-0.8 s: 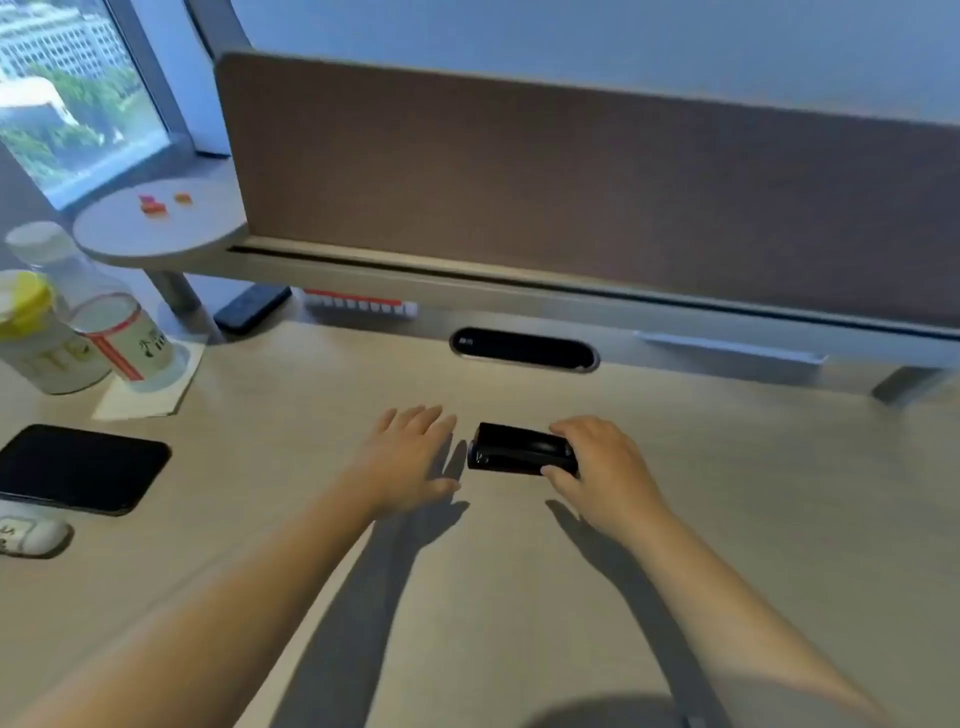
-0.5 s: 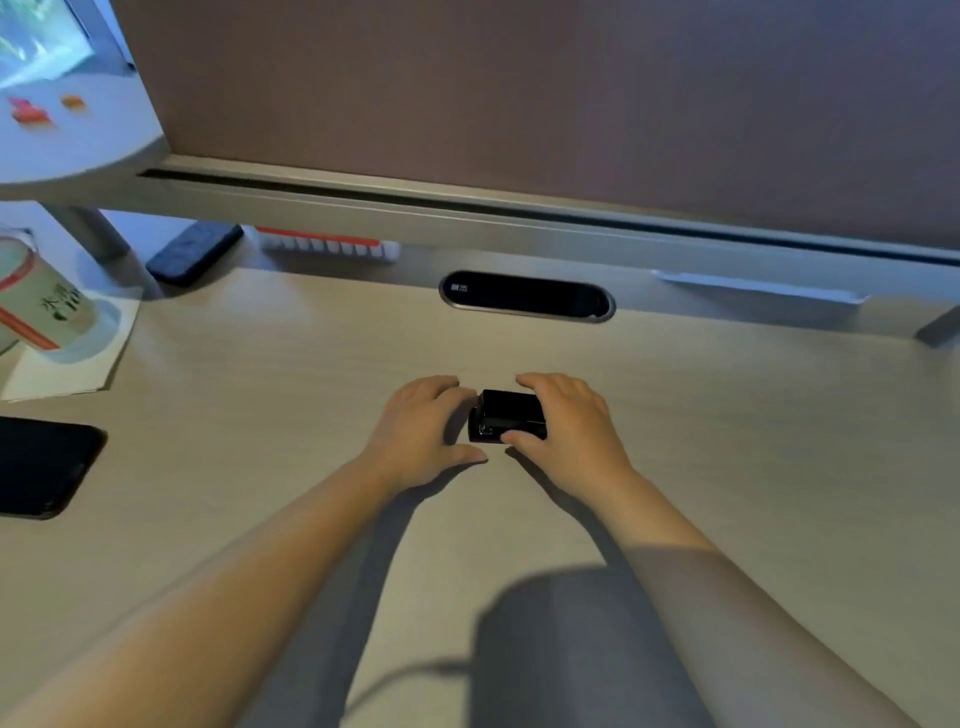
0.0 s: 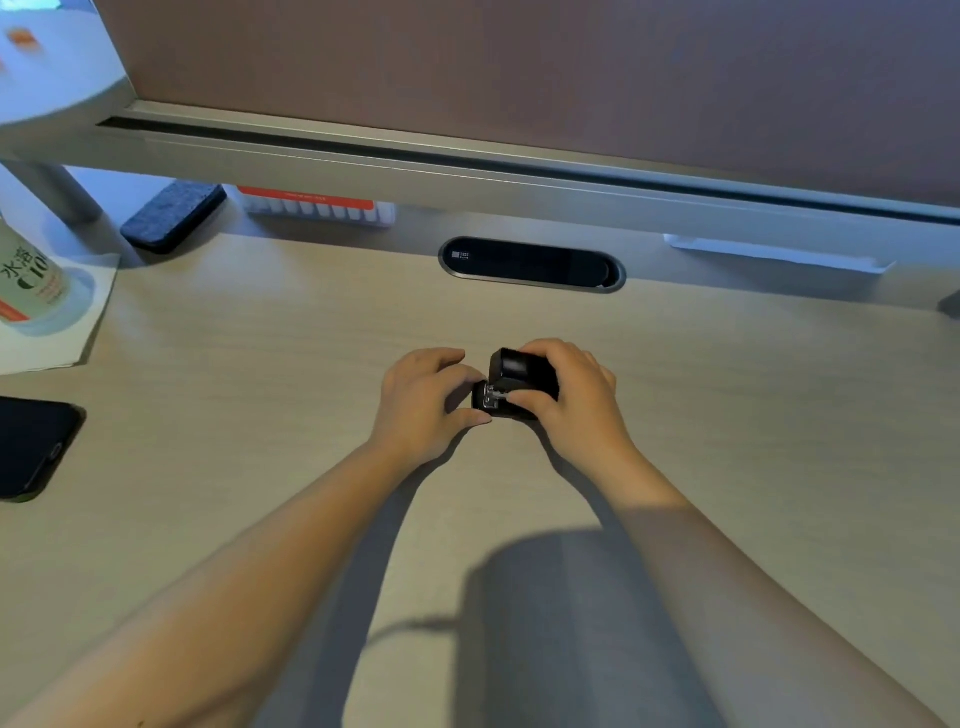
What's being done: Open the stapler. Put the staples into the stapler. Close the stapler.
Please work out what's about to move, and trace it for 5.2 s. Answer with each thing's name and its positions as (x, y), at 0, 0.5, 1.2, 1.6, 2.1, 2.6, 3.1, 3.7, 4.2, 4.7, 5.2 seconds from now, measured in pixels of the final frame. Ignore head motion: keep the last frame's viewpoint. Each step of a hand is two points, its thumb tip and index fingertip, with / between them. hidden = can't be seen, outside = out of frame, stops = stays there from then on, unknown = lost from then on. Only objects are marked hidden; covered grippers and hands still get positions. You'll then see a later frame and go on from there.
black stapler: (521, 383) (555, 401) (561, 401) (591, 481) (607, 597) (604, 711) outside outside outside (563, 679) (567, 689)
silver strip of staples: hidden hidden (758, 720) (753, 711) (746, 699) outside outside outside outside hidden hidden
left hand: (491, 414)/(477, 381) (486, 411)/(477, 372) (503, 423)/(488, 394) (526, 501)/(502, 482) (539, 611)/(521, 602) (528, 722)/(514, 690) outside/(514, 707) outside/(520, 694) outside/(506, 674) (472, 697)/(455, 637) (476, 690)/(458, 631)
right hand: (507, 383)/(511, 353) (634, 361)/(648, 326) (674, 423)/(710, 397) (672, 632)/(709, 564) (752, 724)/(757, 716) outside outside/(574, 725) outside/(578, 726) outside outside/(766, 687) (698, 721)/(773, 670)

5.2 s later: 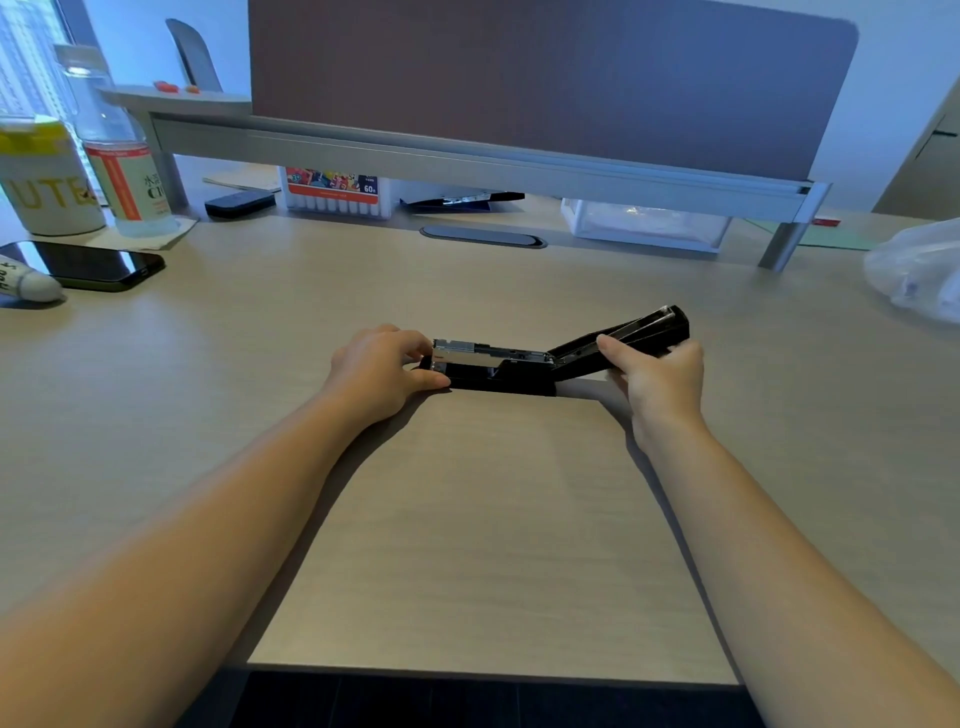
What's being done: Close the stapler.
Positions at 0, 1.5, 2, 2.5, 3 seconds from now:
black stapler: (513, 369) (514, 359) (515, 359) (505, 325) (503, 272)
left hand: (446, 370)/(433, 353) (477, 315)/(464, 347) (482, 361)/(464, 356) (468, 335)/(446, 318) (474, 280)/(454, 273)
right hand: (596, 338)/(644, 327) (530, 379)/(558, 330) (546, 388)/(567, 350) (533, 345)/(547, 334) (528, 290)/(541, 286)

